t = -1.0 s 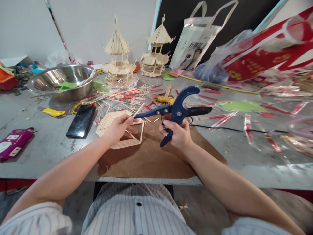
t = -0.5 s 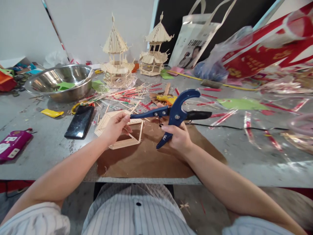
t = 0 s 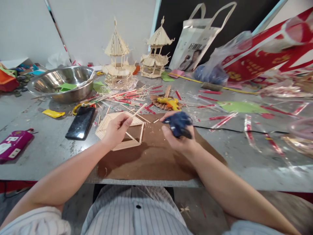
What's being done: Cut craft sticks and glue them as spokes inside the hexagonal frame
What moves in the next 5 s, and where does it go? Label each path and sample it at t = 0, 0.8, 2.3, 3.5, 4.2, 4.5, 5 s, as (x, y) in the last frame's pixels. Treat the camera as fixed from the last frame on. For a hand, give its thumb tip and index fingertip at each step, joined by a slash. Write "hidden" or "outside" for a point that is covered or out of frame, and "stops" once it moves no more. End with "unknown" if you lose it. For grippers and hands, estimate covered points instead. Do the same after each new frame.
blue-handled cutter: (178, 124) (147, 128) (144, 123) (143, 123) (153, 115) (153, 119) (154, 119)
thin wooden craft stick: (137, 112) (146, 123) (141, 120) (133, 117) (131, 122) (129, 131) (125, 140)
left hand: (133, 120)/(131, 125) (142, 128)/(141, 133) (141, 123)/(141, 130) (133, 119)/(134, 127) (131, 124)/(131, 124) (131, 132)/(127, 133) (129, 140)/(129, 141)
right hand: (163, 130)/(162, 121) (152, 135)/(148, 125) (148, 130)/(149, 125) (139, 129)/(144, 134) (147, 118)/(159, 116) (149, 123)/(160, 118) (151, 121)/(159, 114)

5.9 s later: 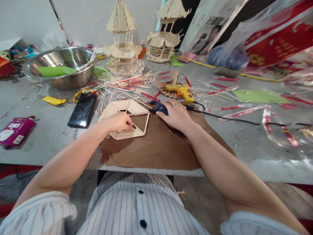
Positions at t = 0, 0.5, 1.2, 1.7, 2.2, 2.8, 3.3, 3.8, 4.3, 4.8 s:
yellow hot glue gun: (180, 91) (180, 91) (180, 91) (182, 89) (212, 63) (202, 86) (164, 117) (161, 120) stops
thin wooden craft stick: (127, 130) (127, 130) (128, 130) (130, 125) (129, 117) (128, 106) (125, 103) stops
left hand: (133, 130)/(131, 131) (132, 130)/(132, 131) (132, 131)/(131, 131) (133, 125)/(132, 126) (134, 115)/(131, 115) (131, 103)/(126, 103) (128, 98)/(125, 102) stops
right hand: (158, 112)/(161, 104) (158, 112)/(160, 105) (187, 96)/(190, 97) (184, 101)/(186, 98) (194, 87)/(205, 79) (173, 101)/(174, 96) (154, 124)/(153, 120) (156, 125)/(154, 121) stops

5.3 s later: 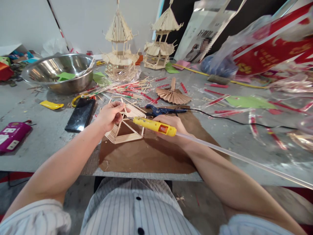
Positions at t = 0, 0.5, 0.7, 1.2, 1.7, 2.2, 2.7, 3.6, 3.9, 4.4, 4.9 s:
yellow hot glue gun: (156, 127) (156, 126) (156, 126) (157, 126) (157, 125) (165, 113) (165, 113) (165, 113) (169, 108) (166, 111) (165, 111)
thin wooden craft stick: (124, 108) (124, 108) (124, 108) (124, 108) (124, 108) (129, 115) (131, 116) (130, 116) (128, 127) (127, 132) (126, 133)
left hand: (126, 105)/(123, 108) (126, 105)/(123, 108) (126, 105)/(123, 108) (127, 105)/(123, 108) (127, 105)/(123, 108) (132, 112)/(131, 113) (134, 114)/(134, 115) (132, 113)/(133, 113) (133, 125)/(130, 128) (131, 131)/(129, 132) (130, 133)/(129, 134)
right hand: (153, 131)/(152, 127) (153, 130)/(150, 126) (154, 131)/(150, 127) (153, 131)/(151, 127) (152, 130)/(152, 127) (153, 121)/(156, 117) (153, 120)/(155, 116) (154, 120)/(155, 115) (155, 117)/(159, 114) (154, 119)/(156, 115) (153, 119)/(155, 116)

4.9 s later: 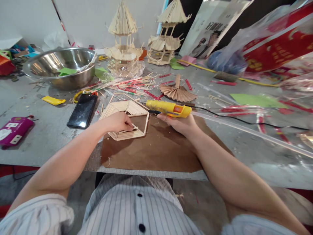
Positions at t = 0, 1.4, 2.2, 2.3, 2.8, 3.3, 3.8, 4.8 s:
yellow hot glue gun: (169, 108) (169, 109) (168, 109) (168, 109) (167, 109) (163, 120) stops
right hand: (156, 116)/(158, 113) (156, 117)/(158, 113) (156, 117)/(158, 111) (156, 117)/(158, 111) (156, 118)/(157, 112) (160, 132)/(154, 126) (158, 134)/(152, 128) (160, 135)/(152, 129)

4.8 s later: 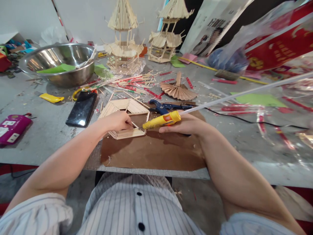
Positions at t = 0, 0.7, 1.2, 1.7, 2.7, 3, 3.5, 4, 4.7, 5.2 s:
yellow hot glue gun: (163, 120) (162, 120) (162, 120) (162, 120) (165, 117) (165, 117) (165, 116) (171, 107) hidden hidden
left hand: (131, 129)/(131, 130) (130, 129)/(130, 130) (130, 129)/(130, 131) (130, 130)/(130, 130) (133, 129)/(131, 129) (133, 129)/(131, 129) (133, 128)/(132, 129) (133, 127)/(129, 129) (125, 111)/(120, 114) (129, 116)/(126, 107)
right hand: (161, 134)/(153, 127) (159, 132)/(152, 127) (159, 132)/(151, 126) (159, 132)/(152, 126) (160, 129)/(155, 122) (160, 129)/(155, 122) (160, 128)/(155, 122) (163, 116)/(165, 114) unknown

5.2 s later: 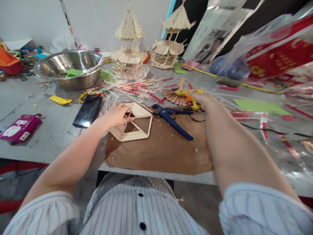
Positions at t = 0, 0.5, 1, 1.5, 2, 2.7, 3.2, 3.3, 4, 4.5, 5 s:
thin wooden craft stick: hidden hidden hidden (136, 84) (131, 93) (121, 92) hidden hidden hidden hidden hidden
thin wooden craft stick: (115, 101) (115, 101) (115, 101) (115, 101) (115, 101) (114, 100) (131, 128) (131, 130) (116, 101) (115, 97) (116, 102)
left hand: (133, 119)/(130, 110) (131, 117)/(130, 109) (131, 117)/(130, 110) (131, 117)/(129, 111) (122, 109)/(124, 107) (115, 101)/(118, 99) (130, 123)/(134, 124) (130, 125)/(133, 126) (115, 101)/(115, 103) (114, 95)/(116, 104) (111, 103)/(110, 103)

